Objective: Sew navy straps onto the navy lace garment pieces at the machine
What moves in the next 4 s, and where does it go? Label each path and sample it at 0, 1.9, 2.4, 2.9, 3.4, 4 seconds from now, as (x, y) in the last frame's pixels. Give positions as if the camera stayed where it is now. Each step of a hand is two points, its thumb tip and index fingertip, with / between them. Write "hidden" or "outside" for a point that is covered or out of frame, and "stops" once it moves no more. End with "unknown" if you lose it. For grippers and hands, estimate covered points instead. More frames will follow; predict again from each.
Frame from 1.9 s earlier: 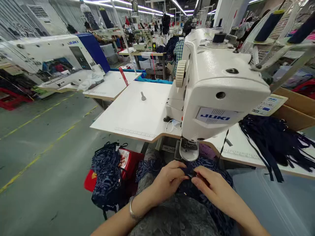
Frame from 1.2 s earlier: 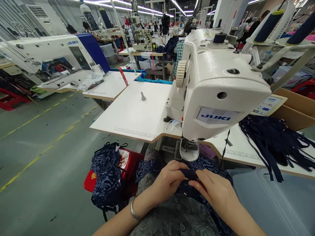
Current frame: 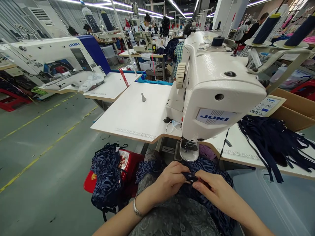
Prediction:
navy lace garment piece: (190, 182) (182, 165) (182, 165) (167, 165) (154, 165) (154, 165)
navy lace garment piece: hidden (206, 180) (208, 178) (219, 185) (228, 191) (196, 178)
right hand: (194, 183)/(204, 191) (199, 168)/(198, 168) (200, 189)/(203, 184) (233, 175)/(238, 187) (253, 184)/(244, 188) (206, 200)/(204, 193)

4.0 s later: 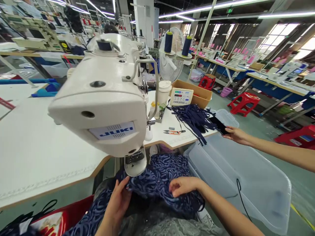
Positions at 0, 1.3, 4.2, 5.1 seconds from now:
navy lace garment piece: (157, 184) (164, 170) (142, 183) (155, 184)
right hand: (172, 198)/(170, 191) (197, 154)/(194, 157) (179, 167)/(180, 171) (165, 175)/(167, 185)

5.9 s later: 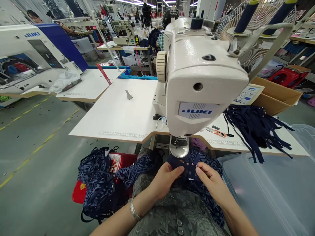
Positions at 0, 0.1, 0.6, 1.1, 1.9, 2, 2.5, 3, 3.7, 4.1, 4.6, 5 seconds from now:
navy lace garment piece: (192, 170) (191, 171) (190, 171) (192, 173) (190, 175) (189, 175) (188, 175) (184, 173) (182, 176) (181, 170) (182, 175) (183, 176)
left hand: (185, 167)/(186, 164) (185, 167)/(186, 163) (186, 167)/(187, 165) (186, 165)/(186, 168) (188, 168)/(190, 176) (191, 172)/(191, 177) (188, 169)/(187, 178) (182, 165)/(184, 166) (180, 162)/(176, 173) (176, 157)/(173, 168) unknown
right hand: (196, 169)/(193, 169) (194, 169)/(191, 169) (192, 170)/(190, 170) (201, 167)/(194, 158) (191, 167)/(191, 175) (191, 167)/(190, 174) (187, 164)/(185, 169) (185, 166)/(181, 166) (181, 168)/(182, 175) (177, 171)/(181, 180) (183, 169)/(189, 177) (184, 168)/(187, 176)

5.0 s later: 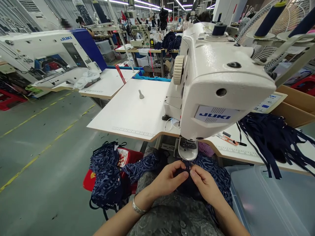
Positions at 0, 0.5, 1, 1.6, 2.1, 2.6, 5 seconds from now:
navy lace garment piece: (190, 178) (191, 175) (190, 177) (184, 173) (177, 168) (190, 168) (194, 178)
left hand: (189, 173)/(186, 175) (182, 173)/(185, 182) (181, 182)/(182, 192) (173, 175)/(180, 176) (172, 178)/(178, 177) (179, 178)/(180, 180) (180, 165)/(192, 159)
right hand: (191, 170)/(193, 180) (200, 170)/(196, 170) (195, 179)/(199, 179) (188, 174)/(191, 172) (192, 171)/(188, 177) (187, 170)/(183, 175) unknown

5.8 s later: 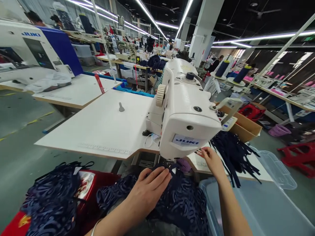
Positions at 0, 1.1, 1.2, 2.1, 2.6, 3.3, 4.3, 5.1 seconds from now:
navy lace garment piece: (177, 197) (172, 199) stops
right hand: (201, 151)/(200, 152) (182, 178)/(179, 171) (178, 178)/(174, 170) (176, 178)/(170, 169) (176, 177)/(169, 169) (179, 179)/(171, 172) (177, 178)/(170, 170) (177, 177)/(170, 168)

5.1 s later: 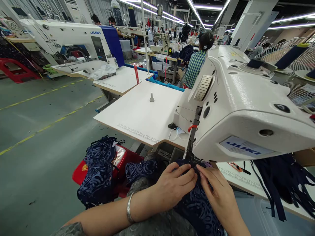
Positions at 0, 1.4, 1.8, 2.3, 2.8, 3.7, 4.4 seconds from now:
navy lace garment piece: (195, 199) (196, 200) (198, 201) (198, 200) (199, 201) (196, 204) (196, 207)
orange thread snips: (235, 167) (235, 167) (235, 167) (230, 161) (242, 169) (210, 192) (210, 192)
left hand: (189, 181)/(197, 178) (189, 182)/(198, 178) (190, 185)/(197, 178) (194, 175)/(190, 176) (202, 187)/(196, 184) (206, 188)/(202, 190) (203, 187)/(204, 189)
right hand: (204, 177)/(197, 167) (203, 178)/(196, 167) (211, 178)/(203, 169) (233, 154)/(232, 153) (241, 173)/(237, 169) (204, 191)/(202, 198) (203, 190)/(205, 204)

